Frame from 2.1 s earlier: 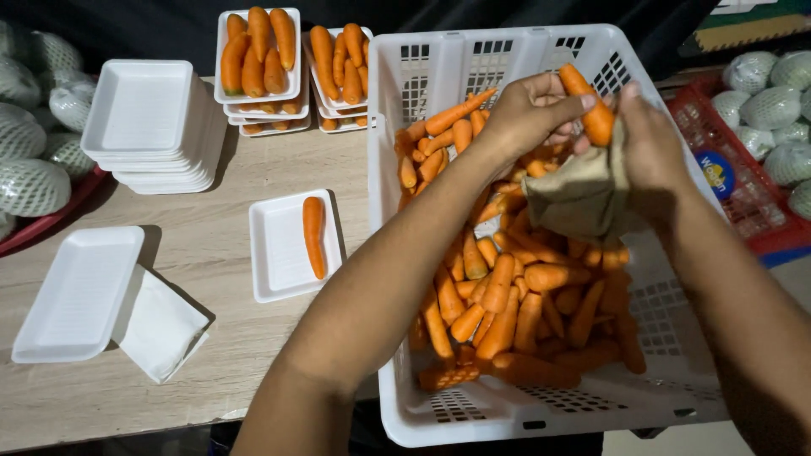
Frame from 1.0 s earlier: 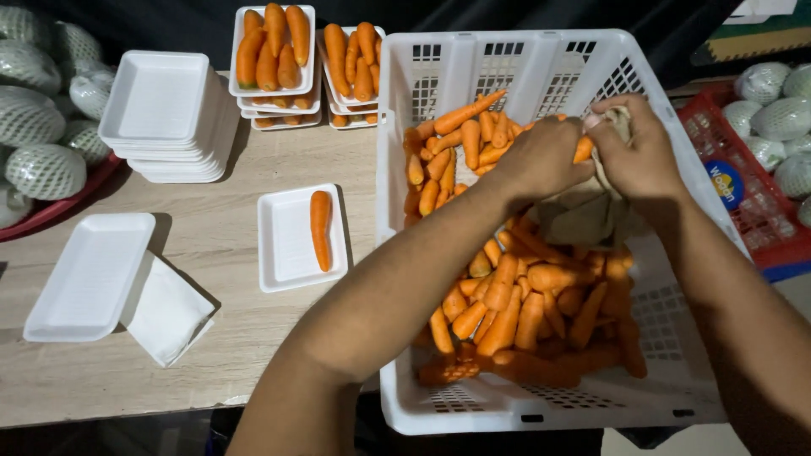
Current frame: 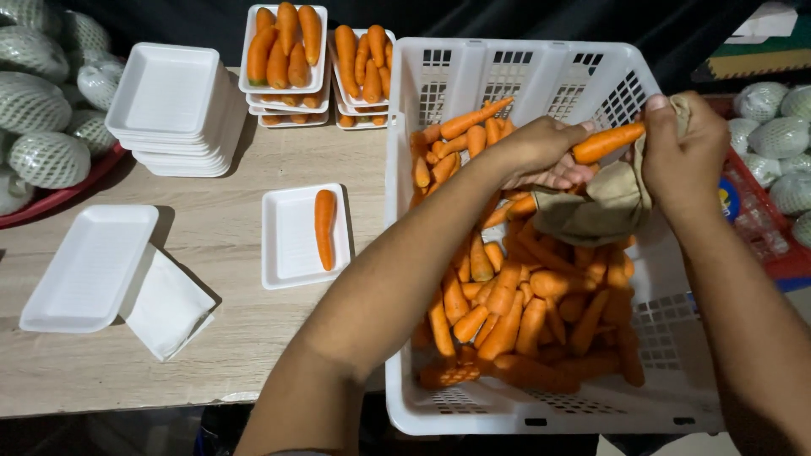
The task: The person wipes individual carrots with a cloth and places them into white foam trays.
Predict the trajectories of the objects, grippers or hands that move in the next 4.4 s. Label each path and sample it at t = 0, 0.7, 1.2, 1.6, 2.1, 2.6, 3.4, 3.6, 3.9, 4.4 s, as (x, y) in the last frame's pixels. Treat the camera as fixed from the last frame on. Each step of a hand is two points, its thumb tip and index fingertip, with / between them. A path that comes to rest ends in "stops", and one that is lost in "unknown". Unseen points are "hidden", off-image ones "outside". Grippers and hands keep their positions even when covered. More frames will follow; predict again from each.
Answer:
short orange carrot: (608, 142) (616, 130) (595, 97) (569, 91) (277, 158) (289, 218) (302, 223) stops
left hand: (596, 126)/(592, 152) (596, 146)/(599, 125) (570, 81)/(564, 105) (537, 40)/(543, 91) (223, 100)/(282, 117) (289, 204)/(282, 203) (416, 119)/(418, 107) (552, 155)/(566, 160) (502, 194)/(498, 181) (498, 184)/(496, 166)
right hand: (660, 99)/(656, 132) (669, 101)/(657, 125) (681, 90)/(684, 118) (674, 102)/(685, 128) (657, 92)/(654, 121) (663, 99)/(653, 122) (669, 100)/(677, 110) (682, 96)/(687, 106) (678, 97)/(680, 115) (670, 105)/(673, 113)

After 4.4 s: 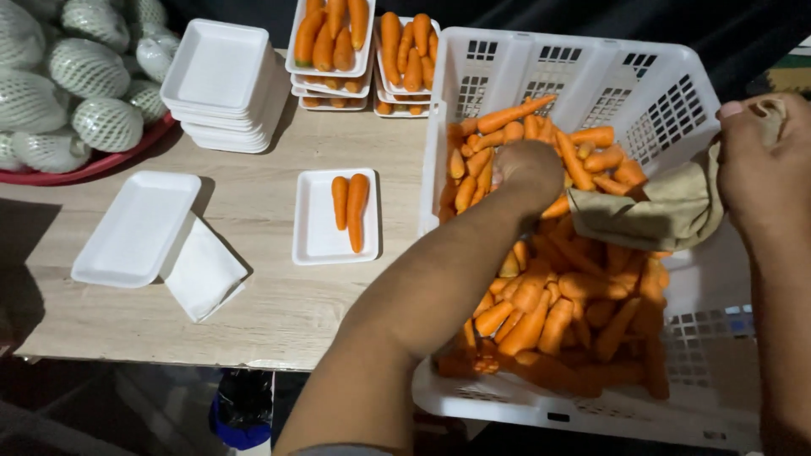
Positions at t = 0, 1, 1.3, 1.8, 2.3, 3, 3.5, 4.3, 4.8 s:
beige wiping cloth: (653, 209) (626, 227) (634, 230) (631, 233) (642, 227) (644, 219) (627, 234) (650, 226) (669, 225)
thick orange carrot: hidden (628, 191) (659, 168) (651, 172) (669, 168) (675, 190) (647, 187) (676, 169) (687, 183)
left hand: (536, 181)/(535, 163) (654, 153)/(665, 130) (663, 207)/(656, 171) (668, 210)/(655, 183) (674, 208)/(673, 188) (634, 186)/(683, 153) (636, 165)/(641, 150) (666, 211)/(671, 191) (656, 214)/(661, 194)
right hand: (734, 108)/(736, 118) (671, 124)/(676, 105) (718, 111)/(707, 114) (689, 117)/(723, 84) (732, 100)/(698, 128) (722, 110)/(687, 135) (667, 122)/(663, 145) (730, 105)/(704, 135) (698, 193)/(714, 135)

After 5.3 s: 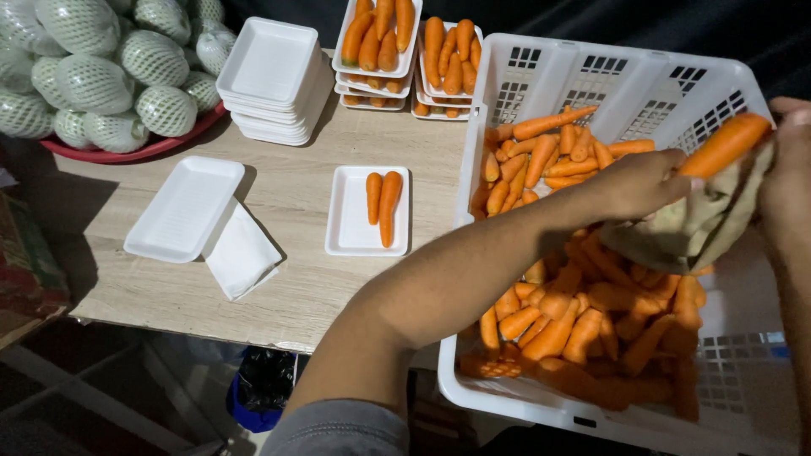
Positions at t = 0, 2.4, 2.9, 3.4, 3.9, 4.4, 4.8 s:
beige wiping cloth: (699, 222) hidden (676, 241) (676, 247) (680, 249) (660, 247) (657, 247)
thick orange carrot: (722, 148) (753, 192) (722, 163) (729, 179) (744, 168) (719, 179) (706, 180)
left hand: (702, 178)/(683, 188) (717, 222)/(709, 217) (722, 194)/(673, 203) (726, 181)/(682, 197) (728, 228)/(668, 213) (708, 167)/(701, 174) (729, 166)/(697, 169)

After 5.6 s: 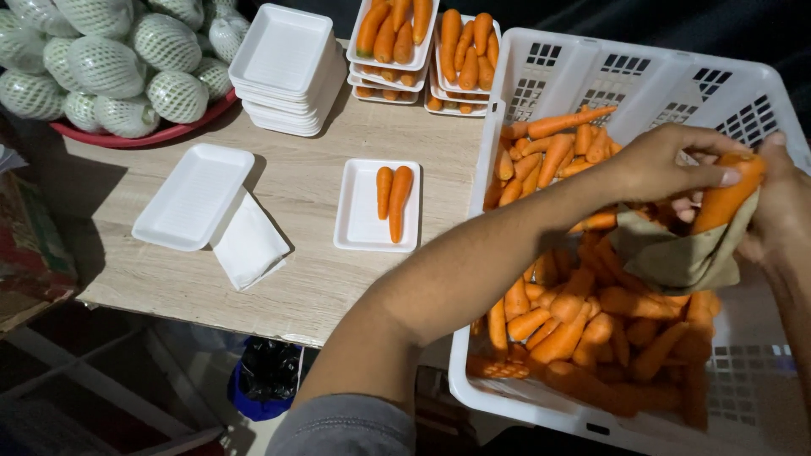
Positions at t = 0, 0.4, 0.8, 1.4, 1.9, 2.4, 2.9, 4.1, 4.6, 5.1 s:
beige wiping cloth: (682, 253) (678, 250) (672, 249) (673, 251) (669, 254) (674, 249) (686, 251) (696, 244) (701, 238) (705, 235)
thick orange carrot: (727, 193) (726, 180) (707, 181) (707, 184) (698, 185) (705, 183) (725, 200) (729, 54) (386, 128) (373, 176)
left hand: (735, 175)/(752, 154) (747, 164)/(677, 179) (737, 169)/(663, 166) (736, 165)/(668, 167) (736, 157)/(667, 191) (740, 154)/(676, 189) (755, 179)/(691, 197) (716, 66)/(711, 14) (386, 92)/(381, 92) (380, 164)/(368, 169)
right hand: (782, 134)/(726, 145) (780, 124)/(743, 123) (752, 132)/(732, 170) (747, 134)/(741, 181) (736, 137)/(726, 176) (751, 134)/(731, 168) (790, 129)/(744, 167) (596, 347)/(630, 349) unknown

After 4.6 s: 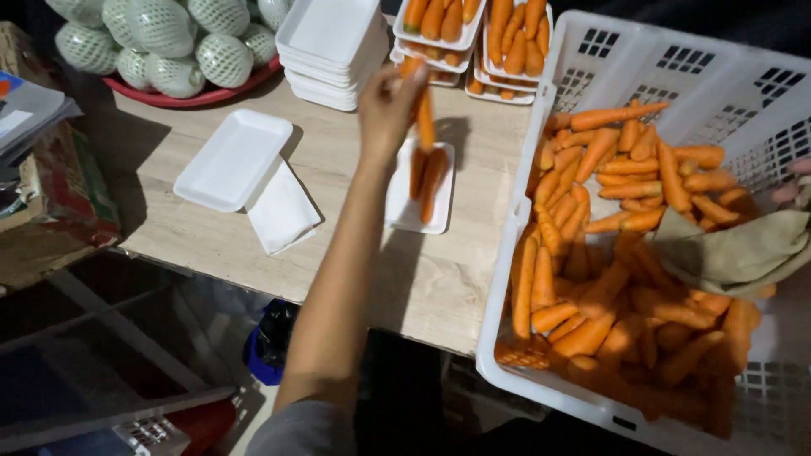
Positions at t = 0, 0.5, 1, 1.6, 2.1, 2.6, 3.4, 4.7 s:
beige wiping cloth: (739, 249) (742, 246) (739, 245) (770, 245) (774, 239) (788, 259) outside (725, 259)
thick orange carrot: (421, 108) (400, 157) (399, 171) stops
long orange carrot: hidden hidden hidden hidden hidden (796, 208) outside (776, 127)
left hand: (423, 71)/(417, 71) (408, 146)/(395, 150) (495, 81)/(477, 62) (655, 258)/(658, 249) (751, 134)/(770, 117) outside/(786, 213) outside (804, 116)/(761, 140)

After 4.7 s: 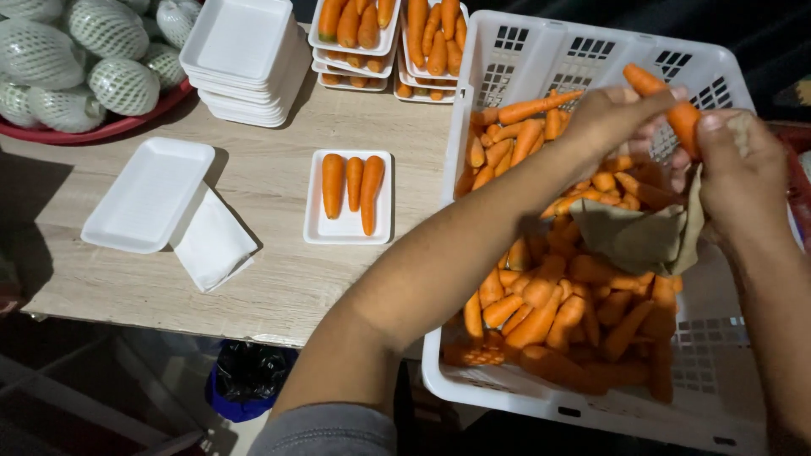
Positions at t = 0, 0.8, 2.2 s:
beige wiping cloth: (644, 232) (667, 219) (670, 227)
long orange carrot: (667, 106) (700, 80) (747, 157)
left hand: (686, 95)/(656, 120) (710, 106)/(718, 93) (737, 179)/(724, 183)
right hand: (704, 116)/(696, 129) (809, 112)/(741, 124) (807, 94)/(767, 129)

